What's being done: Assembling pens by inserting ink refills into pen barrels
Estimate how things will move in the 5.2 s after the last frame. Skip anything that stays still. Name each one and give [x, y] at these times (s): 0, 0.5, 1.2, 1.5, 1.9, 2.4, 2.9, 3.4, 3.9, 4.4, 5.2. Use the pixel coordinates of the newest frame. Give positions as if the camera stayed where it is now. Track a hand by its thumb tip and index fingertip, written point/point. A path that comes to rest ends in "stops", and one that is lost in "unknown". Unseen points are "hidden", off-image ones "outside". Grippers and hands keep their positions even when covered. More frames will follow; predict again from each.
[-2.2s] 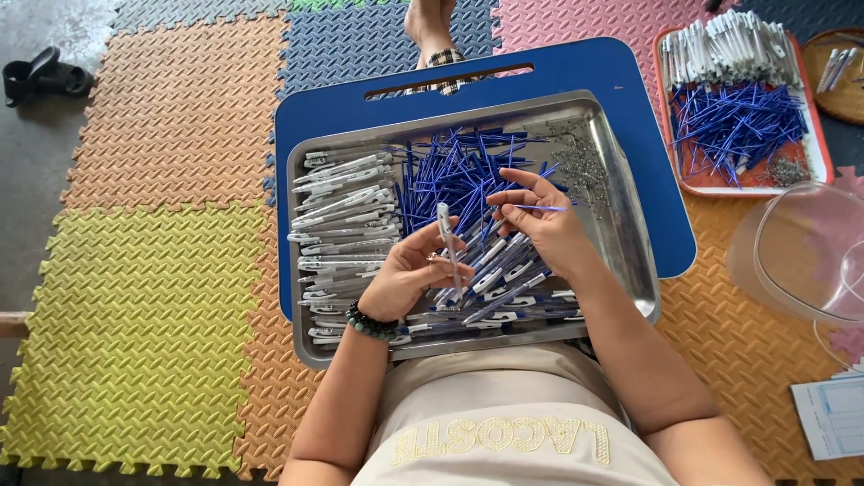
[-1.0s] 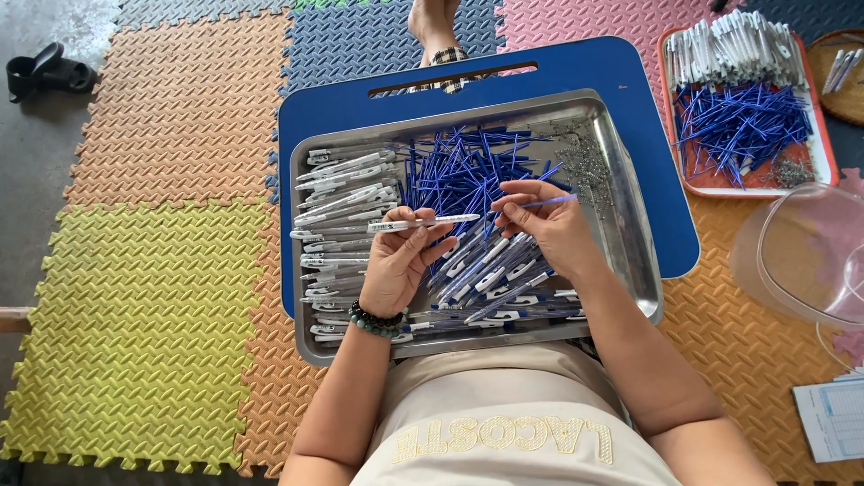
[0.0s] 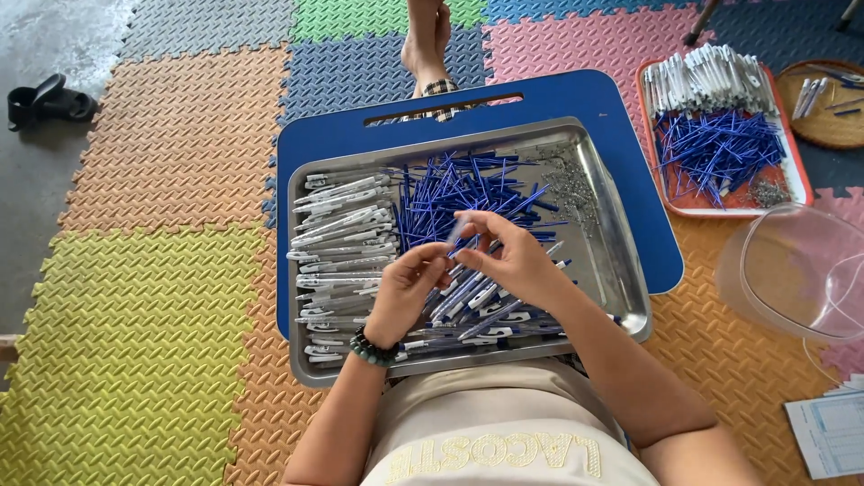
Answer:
clear pen barrel with white clip: [454, 243] [501, 218] [471, 272] hidden hidden hidden hidden hidden hidden hidden hidden
clear pen barrel with white clip: hidden hidden hidden hidden hidden hidden hidden hidden hidden [459, 239] [455, 264]
blue ink refill: hidden hidden hidden hidden hidden hidden hidden [534, 189] [520, 209] [524, 180] [476, 214]
left hand: [439, 261]/[447, 245] [453, 258]/[463, 241] [460, 274]/[456, 228] [463, 273]/[467, 247] [465, 283]/[470, 271] [373, 260]/[384, 236] [349, 244]/[360, 221] [458, 279]/[451, 268] [476, 259]/[472, 250] [462, 246]/[463, 228] [456, 253]/[459, 241]
right hand: [455, 255]/[458, 223] [510, 199]/[509, 199] [471, 290]/[476, 281] [502, 250]/[505, 245] [540, 211]/[536, 198] [444, 238]/[446, 221] [494, 215]/[502, 214] [535, 180]/[528, 183] [516, 201]/[513, 196] [515, 199]/[528, 185] [467, 227]/[468, 211]

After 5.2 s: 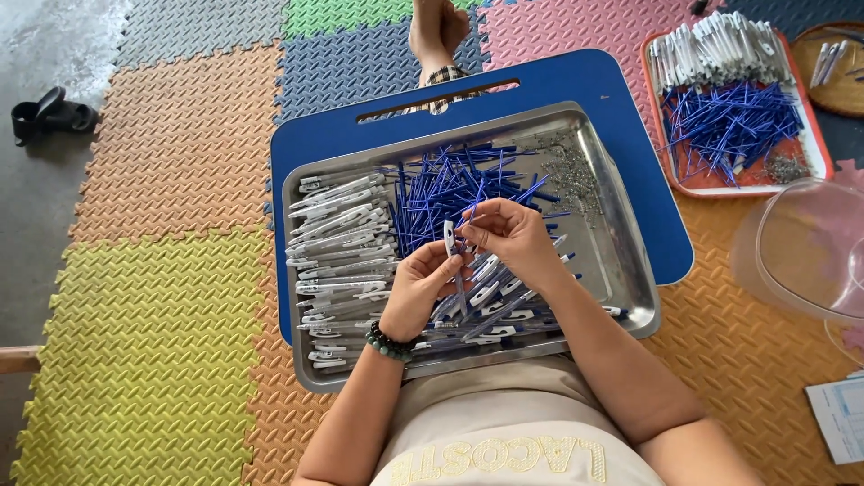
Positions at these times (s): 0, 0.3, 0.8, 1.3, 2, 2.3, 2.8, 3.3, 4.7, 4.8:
clear pen barrel with white clip: [456, 267] [455, 270] [459, 277] [465, 278] [460, 267] [463, 267] [462, 267] [469, 288] [469, 319] [467, 323]
blue ink refill: [475, 216] [477, 219] [498, 223] [505, 226] [510, 236] [511, 245] [506, 251] [511, 212] [560, 215] [561, 215]
left hand: [456, 257]/[459, 243] [460, 262]/[460, 249] [465, 268]/[461, 235] [464, 270]/[457, 237] [458, 260]/[447, 226] [461, 262]/[449, 228] [463, 264]/[448, 230] [469, 282]/[458, 245] [476, 320]/[481, 264] [477, 323]/[484, 265]
right hand: [466, 230]/[468, 213] [459, 249]/[463, 241] [462, 244]/[469, 238] [467, 242]/[472, 235] [465, 242]/[473, 234] [465, 255]/[474, 247] [462, 260]/[471, 253] [485, 244]/[483, 226] [541, 194]/[525, 198] [543, 193]/[526, 196]

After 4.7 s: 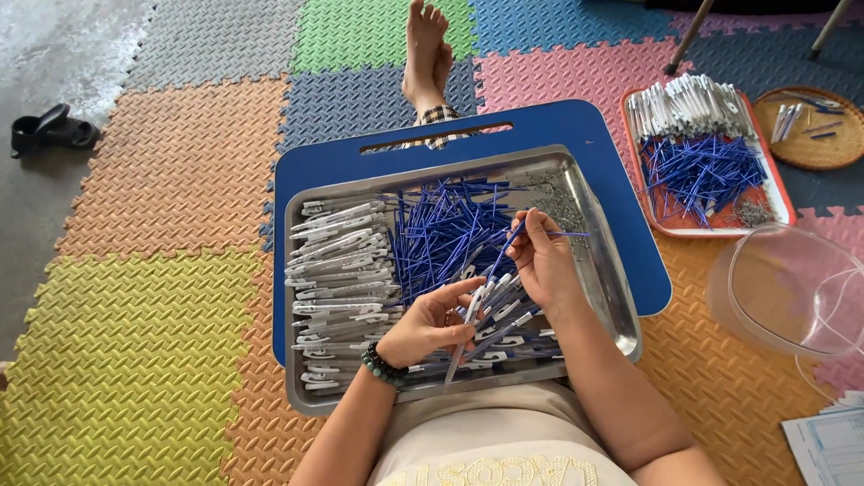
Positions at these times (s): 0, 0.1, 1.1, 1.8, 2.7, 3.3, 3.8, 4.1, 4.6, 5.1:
clear pen barrel with white clip: [466, 331] [464, 335] [445, 309] [393, 269] hidden hidden hidden hidden hidden hidden
clear pen barrel with white clip: hidden hidden hidden hidden hidden hidden [447, 264] [430, 267] [459, 281] [456, 281]
blue ink refill: [556, 234] [557, 233] [526, 250] [591, 219] [545, 213] [565, 283] [533, 284] [533, 251] [509, 241] [501, 256]
blue ink refill with plunger: [506, 248] [507, 251] [484, 249] [557, 200] [507, 226] hidden hidden hidden hidden hidden
left hand: [473, 332]/[479, 278] [473, 335]/[482, 279] [443, 291]/[458, 279] [383, 250]/[393, 240] [405, 270]/[404, 272] [498, 335]/[504, 300] [433, 262]/[431, 253] [414, 254]/[416, 234] [458, 278]/[452, 247] [455, 278]/[450, 248]
right hand: [538, 213]/[523, 216] [541, 211]/[524, 214] [486, 235]/[477, 248] [549, 194]/[549, 194] [514, 195]/[514, 213] [542, 277]/[532, 274] [490, 283]/[488, 284] [515, 250]/[514, 245] [464, 254]/[467, 252] [462, 266]/[470, 261]

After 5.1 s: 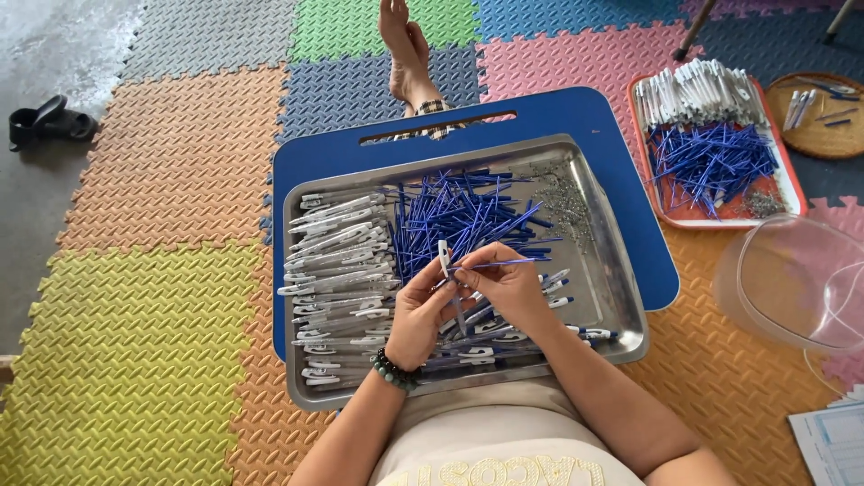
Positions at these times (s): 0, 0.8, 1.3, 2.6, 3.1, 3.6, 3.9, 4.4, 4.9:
clear pen barrel with white clip: [452, 288] [453, 288] [451, 293] [464, 315] [442, 315] [416, 277] [416, 282] [377, 283] [348, 284]
blue ink refill: [497, 263] [495, 269] [510, 246] hidden hidden hidden hidden hidden hidden
blue ink refill with plunger: hidden hidden hidden [475, 251] [464, 274] [470, 263] [460, 278] [463, 258] [495, 241]
left hand: [451, 285]/[446, 254] [453, 288]/[445, 256] [450, 289]/[448, 261] [462, 309]/[457, 268] [441, 289]/[451, 285] [413, 279]/[419, 269] [421, 278]/[422, 271] [374, 285]/[377, 275] [353, 279]/[339, 259]
right hand: [457, 274]/[465, 269] [453, 276]/[466, 272] [476, 262]/[501, 209] [477, 241]/[485, 227] [466, 262]/[457, 266] [476, 252]/[472, 258] [467, 258]/[445, 268] [480, 252]/[473, 244] [500, 230]/[486, 233]

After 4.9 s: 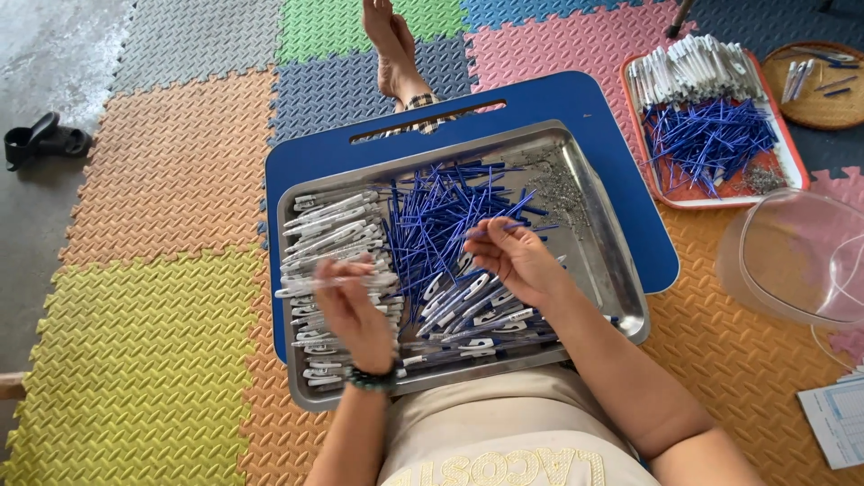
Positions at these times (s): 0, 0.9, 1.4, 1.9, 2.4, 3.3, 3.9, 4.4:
blue ink refill: hidden [593, 179] [589, 187] [551, 201] [538, 211] [524, 217] [499, 245] [494, 254]
left hand: [348, 276]/[334, 255] [387, 270]/[391, 262] [474, 300]/[465, 296] [481, 300]/[474, 296] [463, 280]/[461, 273] [449, 274]/[439, 244] stops
right hand: [496, 220]/[482, 223] [586, 170]/[587, 179] [582, 181]/[572, 190] [525, 209]/[529, 211] [510, 224]/[514, 225] [493, 230]/[492, 232] [460, 259]/[465, 252] [456, 264]/[462, 259]

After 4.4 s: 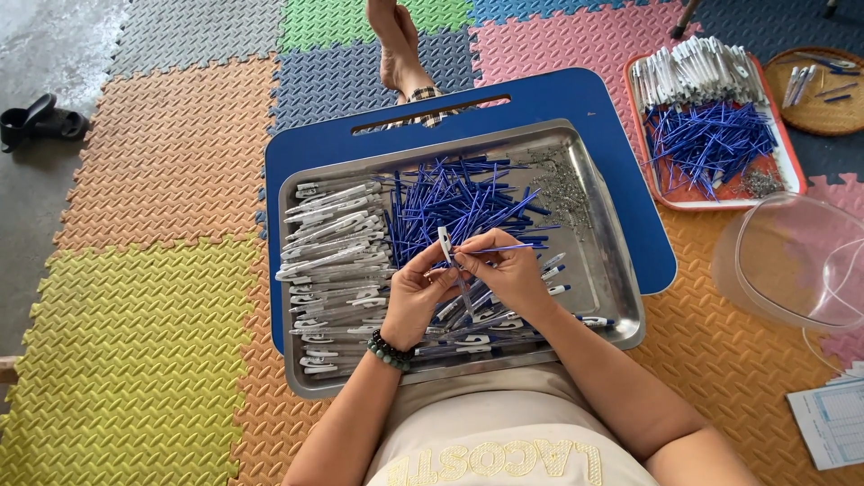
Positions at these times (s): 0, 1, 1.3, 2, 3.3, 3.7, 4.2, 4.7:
clear pen barrel with white clip: [456, 273] [451, 274] [456, 286] [469, 313] [436, 313] [427, 301] [408, 290] hidden
blue ink refill: [494, 248] [504, 232] hidden hidden hidden hidden hidden [603, 176]
blue ink refill with plunger: hidden hidden [464, 232] [504, 232] [475, 250] [472, 253] [477, 241] hidden
left hand: [452, 272]/[443, 240] [448, 270]/[438, 238] [456, 280]/[449, 247] [471, 309]/[476, 269] [445, 286]/[454, 272] [434, 273]/[440, 270] [417, 262]/[423, 253] [334, 262]/[338, 256]
right hand: [456, 257]/[463, 253] [471, 244]/[477, 214] [467, 241]/[467, 219] [527, 195]/[509, 197] [481, 233]/[472, 244] [473, 248]/[469, 246] [482, 234]/[472, 240] [591, 173]/[577, 176]

